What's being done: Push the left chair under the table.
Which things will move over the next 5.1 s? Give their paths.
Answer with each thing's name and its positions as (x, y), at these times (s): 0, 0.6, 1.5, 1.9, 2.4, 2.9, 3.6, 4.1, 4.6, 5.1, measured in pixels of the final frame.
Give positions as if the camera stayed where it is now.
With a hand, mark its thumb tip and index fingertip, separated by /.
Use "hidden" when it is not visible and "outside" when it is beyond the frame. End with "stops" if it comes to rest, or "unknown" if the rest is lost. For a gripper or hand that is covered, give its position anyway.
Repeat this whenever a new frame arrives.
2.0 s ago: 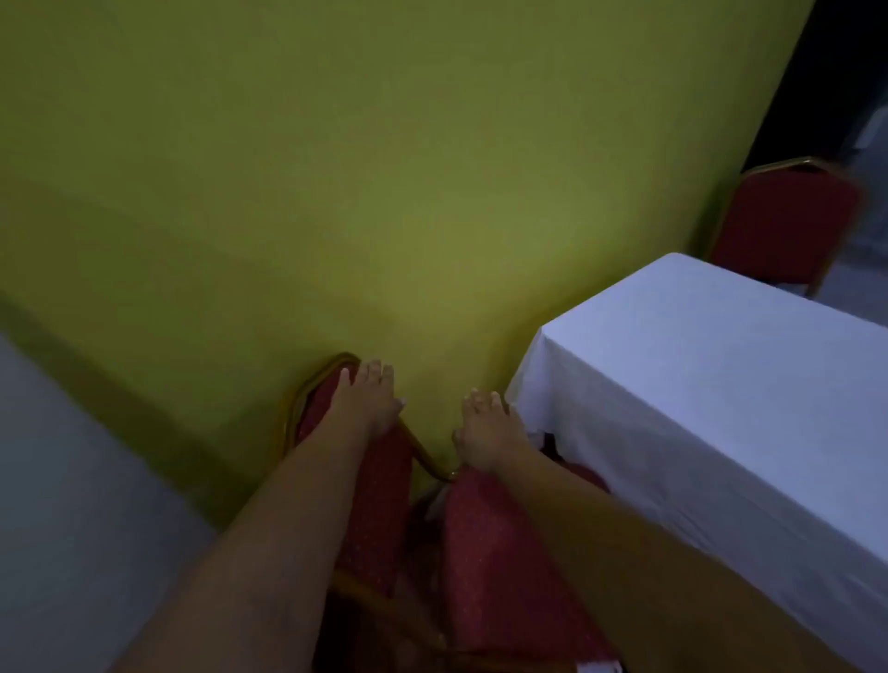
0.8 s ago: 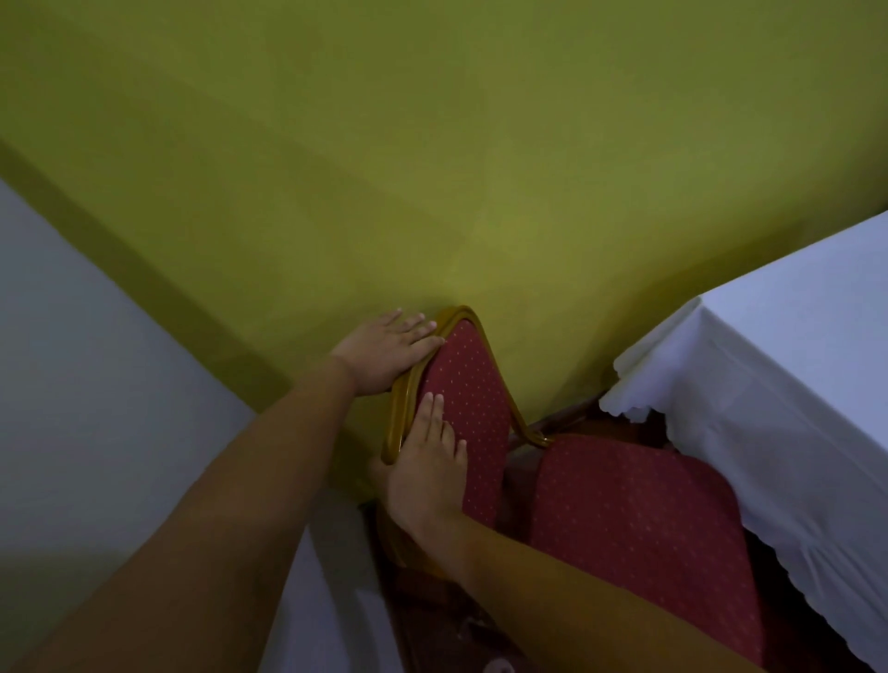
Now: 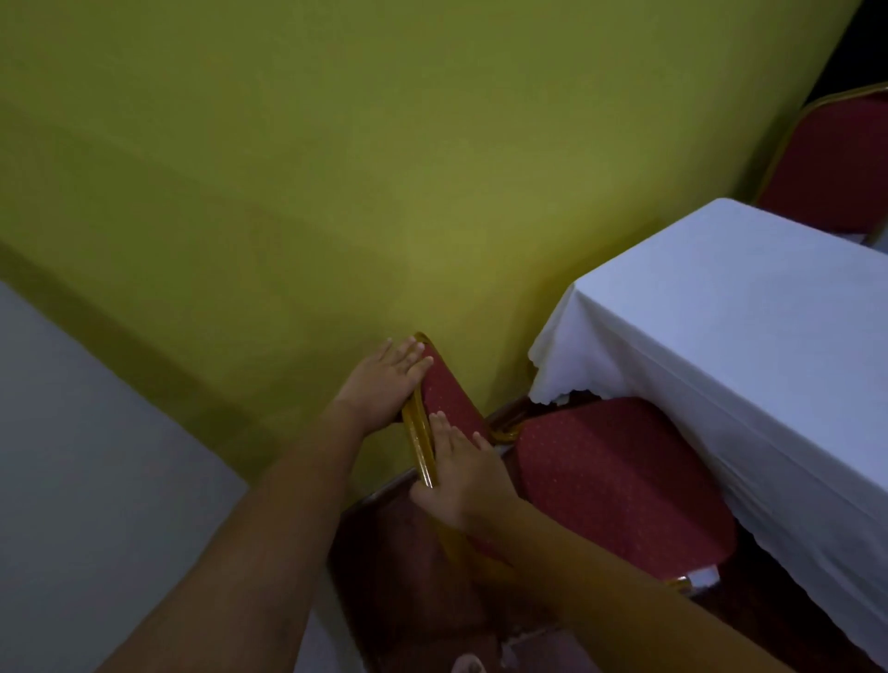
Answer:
red padded chair with gold frame: (534, 479) (620, 494) (618, 487) (626, 473) (615, 466) (612, 457) (621, 462) stops
left hand: (409, 396)/(431, 347) (565, 482)/(569, 406) (586, 472)/(583, 404) (602, 427)/(619, 384) (590, 405)/(597, 366) (604, 408)/(606, 360) (776, 534)/(774, 472) outside unknown
right hand: (410, 482)/(434, 409) (605, 560)/(606, 491) (636, 502)/(653, 462) (666, 481)/(683, 448) (651, 451)/(682, 433) (667, 454)/(715, 426) outside unknown

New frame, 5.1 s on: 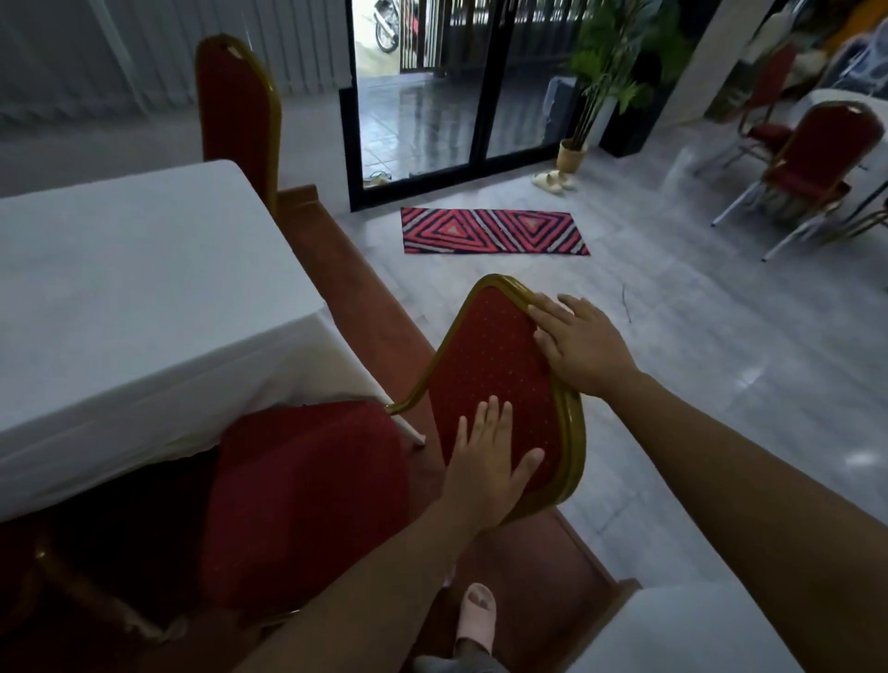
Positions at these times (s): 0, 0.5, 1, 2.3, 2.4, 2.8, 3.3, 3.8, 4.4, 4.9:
red padded chair with gold frame: (402, 465) (400, 462) (373, 475) (232, 492) (235, 483) (231, 486) (209, 509) (186, 518) (176, 500) (170, 506)
left hand: (537, 444)/(504, 397) (595, 448)/(546, 375) (542, 510)/(508, 421) (155, 599)/(132, 514) (193, 555)/(168, 484) (205, 529)/(159, 476) (18, 648)/outside outside outside outside
right hand: (538, 331)/(531, 307) (539, 308)/(525, 290) (514, 346)/(498, 321) (251, 432)/(246, 417) (266, 410)/(263, 400) (274, 405)/(265, 414) (148, 514)/(155, 518) (91, 519)/(107, 507) (38, 495)/(59, 481) (16, 518)/(45, 491)

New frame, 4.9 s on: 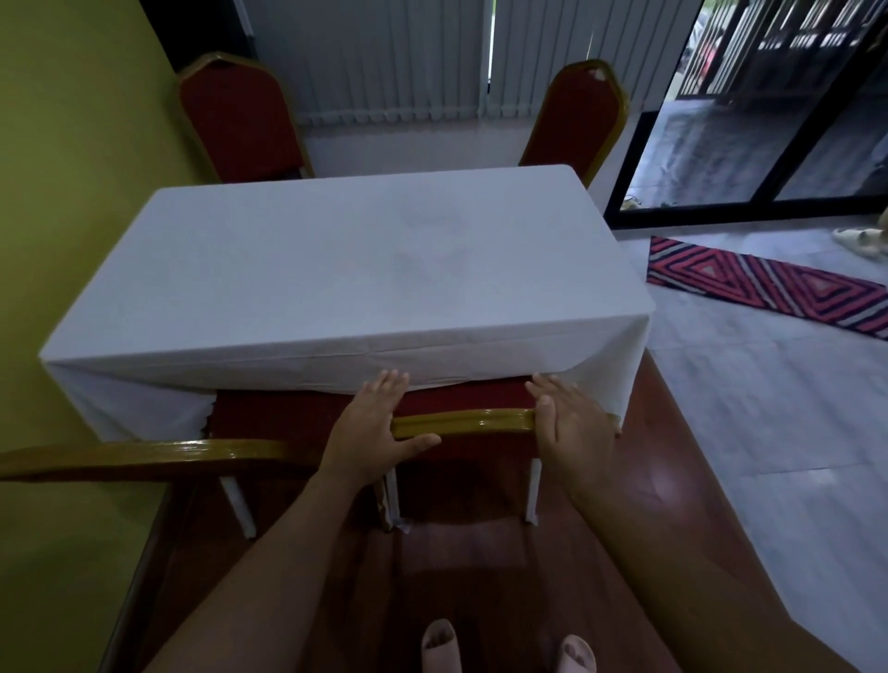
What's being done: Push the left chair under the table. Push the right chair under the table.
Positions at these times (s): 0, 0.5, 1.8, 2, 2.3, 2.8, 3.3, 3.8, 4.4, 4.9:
red padded chair with gold frame: (465, 430) (540, 466) hidden hidden hidden hidden hidden hidden hidden hidden
left hand: (436, 435)/(403, 369) (434, 409)/(423, 379) (695, 256)/(677, 242) (689, 244)/(670, 232) (688, 210)/(669, 201) (701, 148)/(684, 142) (657, 94)/(644, 88) (587, 66)/(575, 62) (510, 75)/(495, 76) (464, 85)/(449, 89)
right hand: (549, 393)/(530, 382) (543, 404)/(532, 378) (740, 268)/(742, 258) (736, 246)/(737, 239) (734, 211)/(732, 205) (730, 154)/(724, 153) (680, 98)/(676, 98) (617, 64)/(611, 63) (523, 64)/(512, 68) (465, 69)/(452, 73)

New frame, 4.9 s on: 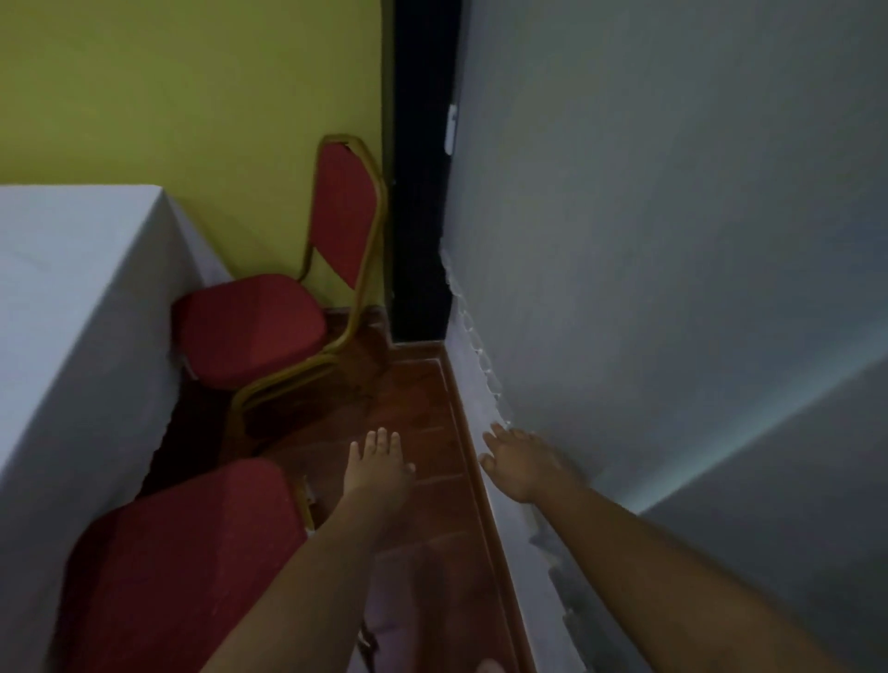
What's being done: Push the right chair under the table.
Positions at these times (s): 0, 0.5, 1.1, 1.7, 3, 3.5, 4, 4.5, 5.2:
red padded chair with gold frame: (291, 298) (291, 298) (291, 298) (291, 298) (299, 280) (285, 296) (274, 306) (270, 317) (258, 329)
left hand: (408, 458)/(392, 427) (391, 370)/(368, 348) (363, 257)/(345, 244) (378, 198)/(352, 190) (367, 230)/(339, 201) (345, 244)/(310, 223) (331, 238)/(290, 233) (324, 241)/(277, 250) (313, 257)/(268, 261)
right hand: (481, 451)/(486, 427) (445, 342)/(445, 328) (408, 224)/(411, 217) (362, 147)/(361, 137) (340, 163)/(324, 164) (326, 182)/(308, 185) (315, 187)/(305, 203) (309, 199)/(298, 215) (298, 203)/(283, 218)

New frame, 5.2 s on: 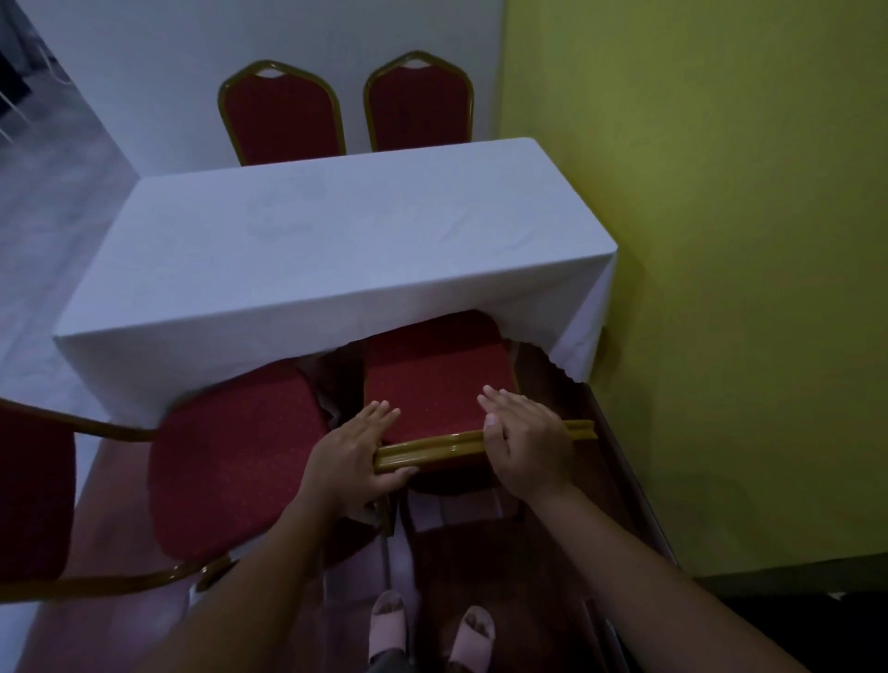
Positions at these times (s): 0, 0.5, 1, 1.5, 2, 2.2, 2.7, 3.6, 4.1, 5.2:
red padded chair with gold frame: (451, 416) (456, 396) (473, 386) (470, 386) (470, 387) (489, 379) stops
red padded chair with gold frame: (180, 479) (180, 479) (180, 479) (180, 479) (180, 479) (180, 479) (180, 479) (180, 479) (195, 474) (231, 454)
left hand: (417, 464)/(396, 406) (432, 418)/(417, 365) (470, 393)/(449, 349) (457, 397)/(432, 348) (372, 409)/(351, 373) (290, 422)/(274, 389) outside outside outside outside
right hand: (493, 410)/(481, 398) (512, 363)/(500, 352) (546, 338)/(532, 330) (535, 342)/(522, 331) (447, 362)/(455, 347) (376, 382)/(391, 361) (151, 429)/(181, 394) outside outside outside

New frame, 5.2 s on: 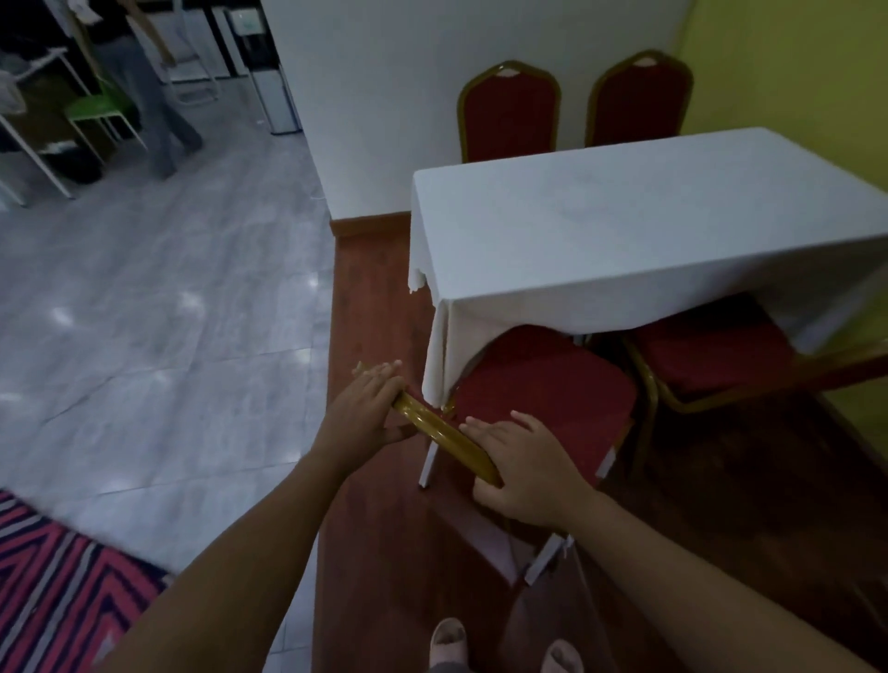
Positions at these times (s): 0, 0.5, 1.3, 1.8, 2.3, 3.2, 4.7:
red padded chair with gold frame: (513, 423) (507, 422) (540, 417) (582, 407) (592, 392) (628, 367) (608, 352)
left hand: (414, 433)/(403, 392) (428, 439)/(408, 409) (518, 438)/(494, 395) (636, 432)/(599, 411) (619, 379)/(592, 369) (687, 357)/(658, 354) (583, 331)/(594, 309)
right hand: (471, 478)/(461, 421) (466, 467)/(483, 418) (569, 428)/(571, 418) (709, 407)/(694, 395) (686, 382)/(670, 373) (761, 336)/(735, 332) (782, 328)/(782, 315)

